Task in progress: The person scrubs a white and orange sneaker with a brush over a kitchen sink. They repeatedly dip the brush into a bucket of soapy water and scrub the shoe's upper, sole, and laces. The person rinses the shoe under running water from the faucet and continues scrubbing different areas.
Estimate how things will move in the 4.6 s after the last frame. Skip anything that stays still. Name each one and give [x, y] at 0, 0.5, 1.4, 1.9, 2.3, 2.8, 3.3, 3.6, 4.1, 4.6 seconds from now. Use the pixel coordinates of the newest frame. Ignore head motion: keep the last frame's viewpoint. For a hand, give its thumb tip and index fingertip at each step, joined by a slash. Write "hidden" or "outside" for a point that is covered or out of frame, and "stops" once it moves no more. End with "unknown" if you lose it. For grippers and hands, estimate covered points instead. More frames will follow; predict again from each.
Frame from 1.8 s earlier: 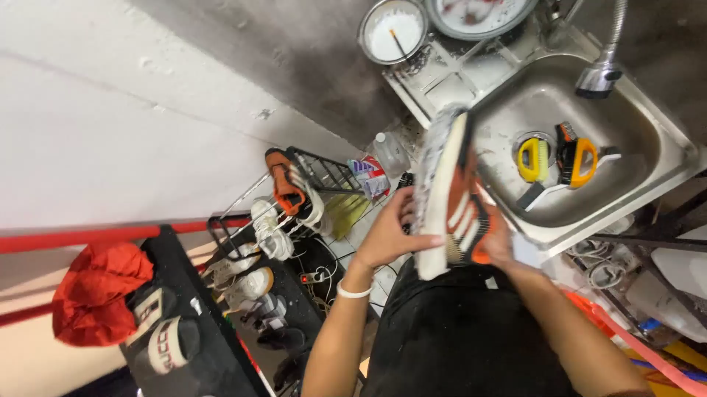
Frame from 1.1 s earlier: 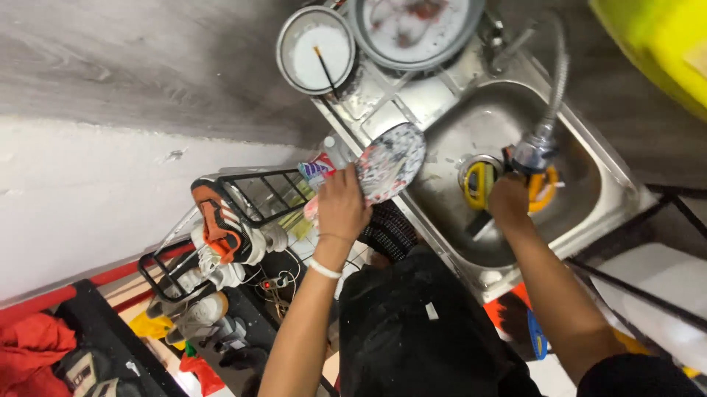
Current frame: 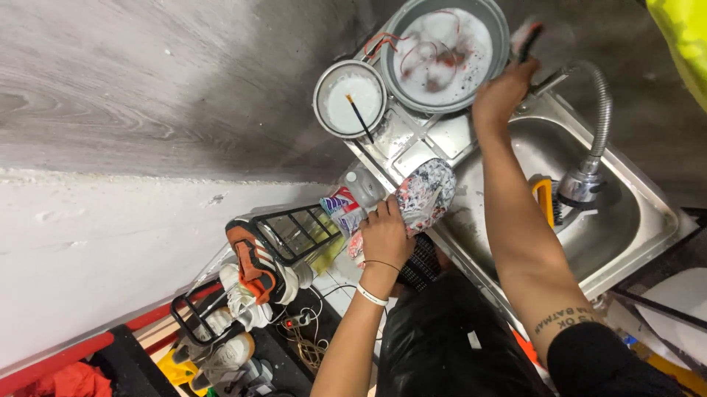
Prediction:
white and orange sneaker: [408, 206] [409, 207] [408, 209] [409, 212] [407, 214] [405, 221] [403, 209] [399, 202] stops
black and orange long-handled brush: [521, 57] [556, 180] [469, 81] [481, 136] [469, 173] [445, 167] [468, 158] [486, 190] [475, 193] [454, 170]
left hand: [412, 240]/[390, 198] [407, 237]/[391, 200] [406, 240]/[389, 201] [402, 246]/[388, 206] [399, 246]/[387, 208] [398, 244]/[387, 208] [391, 235]/[383, 203] [388, 229]/[381, 190] [391, 226]/[385, 200] [387, 219]/[384, 206]
right hand: [503, 78]/[515, 56] [533, 181]/[534, 187] [458, 82]/[453, 89] [464, 138]/[473, 130] [445, 183]/[445, 175] [423, 181]/[425, 176] [450, 168]/[449, 160] [481, 183]/[481, 179] [460, 190]/[469, 193] [439, 164]/[452, 168]

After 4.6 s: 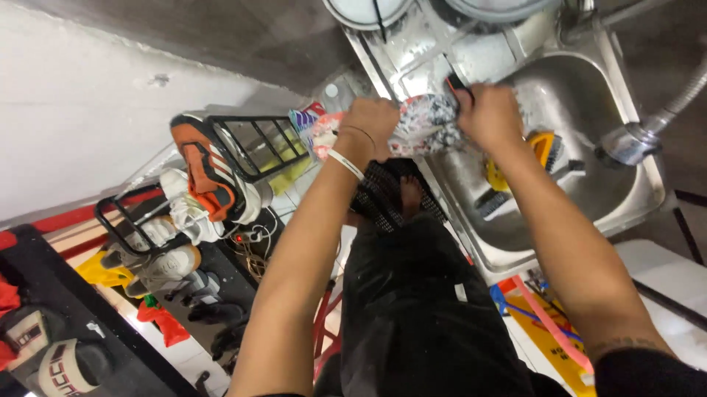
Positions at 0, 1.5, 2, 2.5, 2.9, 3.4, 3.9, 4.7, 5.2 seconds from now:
white and orange sneaker: [398, 128] [409, 104] [405, 92] [402, 101] [401, 100] [408, 102] [411, 94] stops
black and orange long-handled brush: [471, 105] [500, 126] [489, 85] [486, 119] [476, 94] [493, 123] [488, 104] [479, 151] [488, 116]
left hand: [382, 149]/[382, 133] [391, 131]/[396, 86] [394, 118]/[387, 85] [384, 112]/[387, 83] [385, 113]/[389, 93] [394, 126]/[411, 74] [395, 115]/[406, 82] [396, 96]/[406, 86] [389, 111]/[402, 89]
right hand: [459, 93]/[471, 102] [495, 114]/[498, 124] [482, 77]/[492, 90] [479, 112]/[491, 121] [467, 80]/[484, 99] [494, 122]/[491, 130] [483, 93]/[489, 98] [472, 141]/[479, 149] [485, 102]/[489, 116]

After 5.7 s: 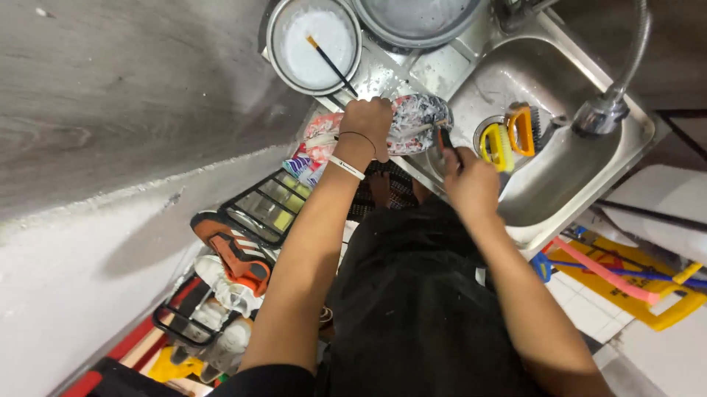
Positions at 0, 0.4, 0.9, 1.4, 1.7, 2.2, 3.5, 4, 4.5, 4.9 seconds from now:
white and orange sneaker: [389, 128] [396, 132] [405, 131] [401, 122] [404, 123] [403, 124] [401, 121] [401, 116] [402, 133] [414, 128]
black and orange long-handled brush: [454, 158] [578, 152] [521, 104] [473, 20] [481, 87] [480, 74] [486, 103] [487, 106] [486, 136] [448, 115]
left hand: [376, 151]/[378, 125] [393, 156]/[382, 129] [399, 157]/[392, 128] [411, 150]/[384, 121] [410, 150]/[387, 120] [409, 155]/[383, 112] [402, 151]/[383, 124] [402, 149]/[384, 121] [395, 164]/[380, 127] [405, 145]/[399, 130]
right hand: [447, 154]/[456, 153] [565, 149]/[561, 139] [519, 115]/[524, 95] outside/[463, 20] [459, 100]/[462, 104] [468, 75]/[476, 86] [474, 104]/[480, 110] [481, 105]/[485, 112] [482, 140]/[492, 141] [440, 110]/[445, 101]

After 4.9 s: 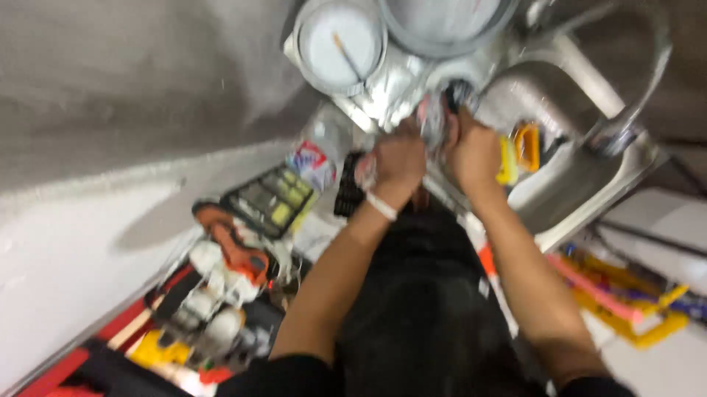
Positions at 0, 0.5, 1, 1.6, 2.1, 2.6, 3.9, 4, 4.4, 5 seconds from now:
black and orange long-handled brush: [460, 124] [452, 162] [471, 123] [473, 97] [473, 143] [474, 78] [460, 107] [481, 150] [475, 135] [588, 149]
left hand: [413, 148]/[408, 133] [410, 148]/[403, 130] [416, 150]/[406, 125] [412, 155]/[401, 119] [412, 160]/[403, 112] [426, 156]/[401, 113] [408, 156]/[411, 127] [412, 160]/[411, 128] [409, 159]/[411, 133] [409, 178]/[401, 111]
right hand: [453, 118]/[458, 109] [448, 158]/[456, 169] [466, 133]/[472, 134] [470, 94]/[475, 105] [468, 141]/[477, 151] [469, 72]/[479, 85] [452, 103]/[467, 111] [473, 146]/[486, 152] [466, 130]/[480, 143] [584, 162]/[585, 162]

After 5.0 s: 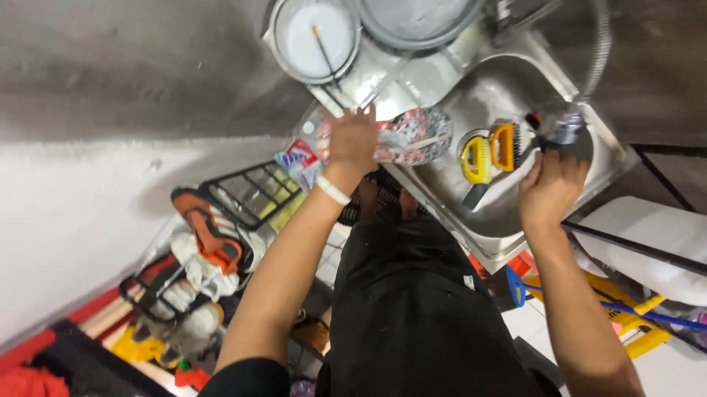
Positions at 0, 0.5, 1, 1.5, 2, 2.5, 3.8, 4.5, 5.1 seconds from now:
white and orange sneaker: [389, 137] [386, 138] [380, 131] [384, 130] [380, 126] [381, 127] [384, 132] stops
black and orange long-handled brush: [547, 143] [448, 21] [410, 135] [407, 137] [399, 108] [404, 135] [423, 111] [412, 103] [432, 122]
left hand: [378, 170]/[371, 103] [367, 152]/[372, 118] [358, 132]/[368, 115] [370, 135]/[370, 119] [356, 137]/[368, 119] [351, 132]/[365, 119] [354, 131]/[367, 118] [365, 139]/[372, 118] [359, 144]/[373, 118]
right hand: [543, 156]/[545, 156] [447, 20]/[446, 9] [407, 136]/[415, 126] [403, 140]/[409, 139] [397, 107]/[406, 111] [401, 130]/[406, 128] [416, 109]/[430, 117] [408, 102]/[417, 107] [415, 128]/[409, 118]

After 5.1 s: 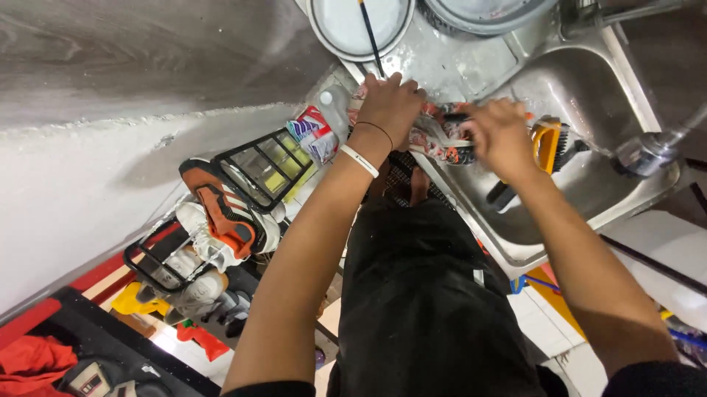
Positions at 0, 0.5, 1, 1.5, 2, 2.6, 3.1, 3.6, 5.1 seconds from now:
black and orange long-handled brush: [486, 117] [514, 117] [488, 102] [509, 126] [464, 143] [453, 147] [441, 171] [434, 165] [457, 169]
left hand: [397, 134]/[416, 105] [397, 138]/[414, 107] [403, 137]/[416, 104] [401, 138]/[413, 103] [402, 140]/[416, 102] [400, 144]/[412, 104] [398, 137]/[410, 111] [415, 142]/[414, 109] [402, 144]/[411, 110]
right hand: [465, 122]/[459, 109] [495, 119]/[496, 112] [465, 104]/[465, 100] [491, 131]/[492, 121] [457, 148]/[452, 133] [439, 148]/[456, 152] [431, 169]/[446, 179] [411, 176]/[427, 147] [433, 174]/[456, 179]

